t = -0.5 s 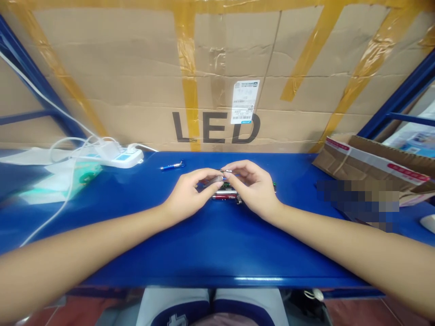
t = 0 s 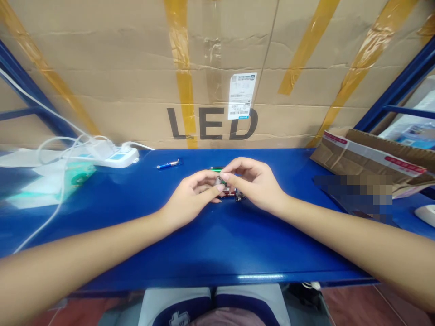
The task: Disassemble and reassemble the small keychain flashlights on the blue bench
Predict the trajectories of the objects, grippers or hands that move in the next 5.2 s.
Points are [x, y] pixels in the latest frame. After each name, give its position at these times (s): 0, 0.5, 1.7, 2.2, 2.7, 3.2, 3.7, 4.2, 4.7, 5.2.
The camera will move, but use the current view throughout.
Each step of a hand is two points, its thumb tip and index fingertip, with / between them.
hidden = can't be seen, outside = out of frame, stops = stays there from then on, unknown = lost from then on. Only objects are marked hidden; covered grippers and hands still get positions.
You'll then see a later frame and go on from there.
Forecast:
silver flashlight body: [219, 185] [223, 188] [224, 198] [214, 201] [216, 193] [216, 196] [222, 193] [214, 198] [214, 200] [218, 191]
flashlight end cap with keychain clip: [223, 179] [222, 180] [229, 193] [226, 189] [226, 185] [225, 190] [225, 191] [225, 192] [226, 192] hidden
left hand: [227, 186]/[226, 180] [231, 189]/[233, 189] [231, 199]/[230, 213] [227, 198]/[229, 206] [227, 188]/[227, 200] [223, 197]/[228, 200] [230, 199]/[229, 212] [227, 196]/[222, 208] [224, 189]/[228, 203] [229, 186]/[227, 199]
right hand: [221, 177]/[225, 176] [222, 179]/[227, 180] [227, 198]/[236, 211] [223, 193]/[236, 204] [222, 182]/[231, 198] [220, 181]/[238, 200] [229, 196]/[237, 211] [218, 181]/[237, 201] [226, 189]/[231, 202] [225, 187]/[229, 199]

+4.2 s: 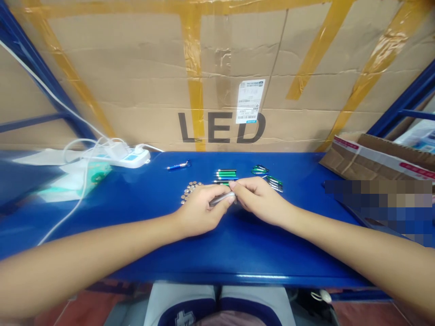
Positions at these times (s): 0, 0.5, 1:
left hand: [235, 197]/[230, 209] [233, 190]/[236, 203] [237, 186]/[235, 200]
right hand: [227, 182]/[245, 202] [235, 190]/[239, 203] [233, 188]/[237, 200]

